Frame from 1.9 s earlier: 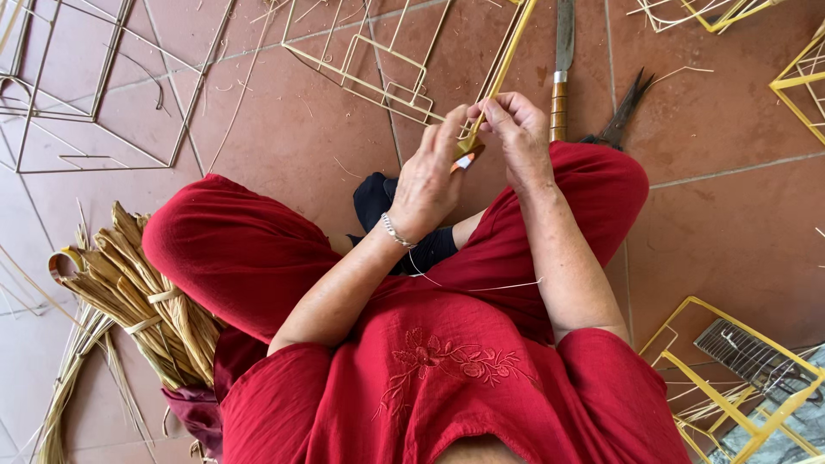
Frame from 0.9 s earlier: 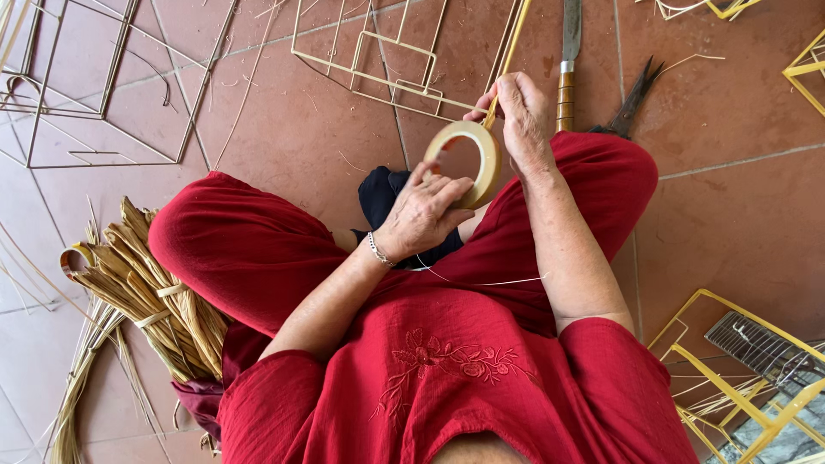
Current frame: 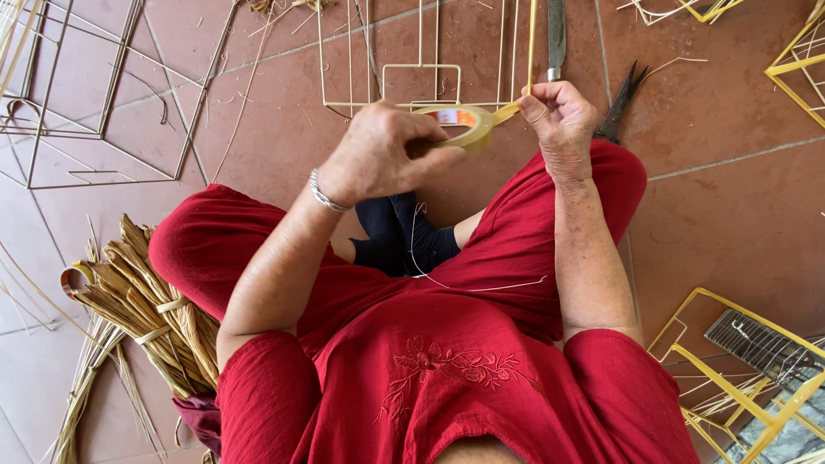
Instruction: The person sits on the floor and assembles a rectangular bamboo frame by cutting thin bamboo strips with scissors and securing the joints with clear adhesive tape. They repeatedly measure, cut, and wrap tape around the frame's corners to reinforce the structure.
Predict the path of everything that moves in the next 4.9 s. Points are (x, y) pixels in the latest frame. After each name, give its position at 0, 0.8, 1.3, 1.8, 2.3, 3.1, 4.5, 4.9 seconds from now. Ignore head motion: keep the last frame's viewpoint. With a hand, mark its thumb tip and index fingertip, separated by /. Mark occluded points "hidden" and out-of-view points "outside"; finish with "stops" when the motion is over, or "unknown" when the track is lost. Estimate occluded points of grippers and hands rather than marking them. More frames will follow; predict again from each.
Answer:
roll of yellow tape: (451, 129) (345, 115) (292, 108) (316, 121) (322, 112) hidden (374, 133) (378, 139)
rectangular frame of thin pale rods: (428, 49) (454, 57) (451, 66) (458, 66) (462, 59) (451, 56) (460, 17) (455, 25)
left hand: (452, 157)/(439, 147) (358, 104)/(313, 107) (352, 103)/(347, 96) (377, 124)/(376, 120) (379, 125)/(381, 125) (380, 130)/(373, 127) (396, 125)/(391, 123) (402, 133)/(395, 123)
right hand: (524, 99)/(529, 93) (548, 91)/(554, 85) (544, 84)/(561, 72) (502, 82)/(498, 86) (458, 105)/(450, 94) (498, 88)/(490, 85) (422, 117)/(425, 108) (414, 122)/(428, 113)

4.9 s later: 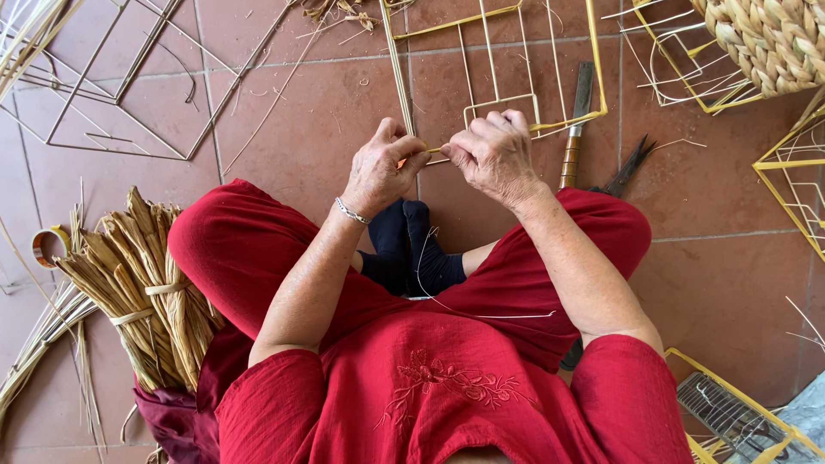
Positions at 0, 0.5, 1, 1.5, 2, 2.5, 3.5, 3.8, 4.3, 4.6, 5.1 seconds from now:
roll of yellow tape: (402, 160) (406, 159) (406, 173) (428, 131) (505, 153) (429, 148) (338, 113) (332, 112) (347, 134) (378, 178) (387, 193)
rectangular frame of thin pale rods: (496, 71) (510, 85) (510, 87) (524, 81) (484, 94) (483, 96) (500, 99) (500, 95) (499, 89) (490, 84) (477, 87)
left hand: (427, 158)/(421, 148) (415, 174)/(394, 120) (399, 164)/(399, 155) (419, 150)/(423, 161) (496, 152)/(502, 149) (431, 126)/(426, 140) (399, 119)/(400, 113) (410, 125)/(398, 118) (410, 138)/(416, 128) (446, 170)/(441, 163) (452, 181)/(447, 178)
right hand: (441, 150)/(455, 144) (419, 150)/(424, 145) (423, 144)/(429, 147) (491, 56)/(505, 76) (582, 127)/(575, 135) (565, 134)/(578, 127) (575, 132)/(599, 123) (502, 138)/(509, 132) (592, 128)/(598, 126) (599, 127)/(603, 104) (512, 138)/(507, 153)

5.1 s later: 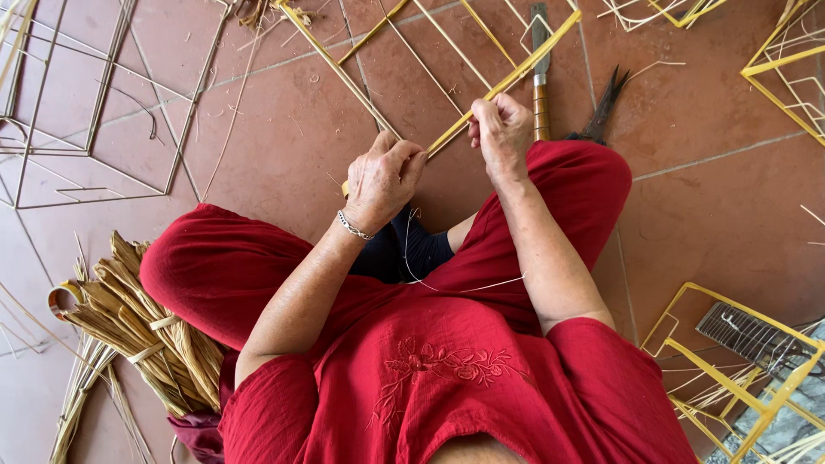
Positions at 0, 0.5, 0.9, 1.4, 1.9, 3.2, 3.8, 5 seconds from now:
roll of yellow tape: (361, 183) (358, 183) (356, 183) (357, 185) (409, 174) (389, 189) (396, 178) (352, 129)
rectangular frame of thin pale rods: (428, 54) (421, 42) (418, 37) (420, 41) (433, 51) (469, 68) (467, 58) (439, 71)
left hand: (423, 157)/(418, 155) (418, 157)/(413, 155) (417, 159)/(412, 156) (419, 161)/(413, 157) (424, 153)/(418, 153) (399, 188)/(395, 172) (415, 160)/(407, 176) (352, 108)/(350, 121)
right hand: (478, 100)/(476, 116) (528, 59)/(515, 45) (527, 55)/(520, 49) (566, 17)/(552, 19) (492, 99)/(477, 92) (431, 131)/(438, 135) (417, 127)/(430, 127) (523, 91)/(540, 72)

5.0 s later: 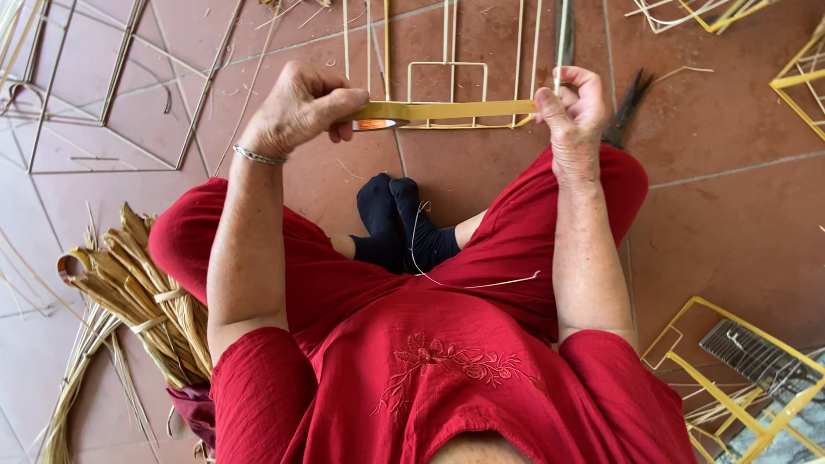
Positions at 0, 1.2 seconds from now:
roll of yellow tape: (366, 117) (295, 96)
right hand: (543, 90)/(562, 72) (512, 98)/(515, 94)

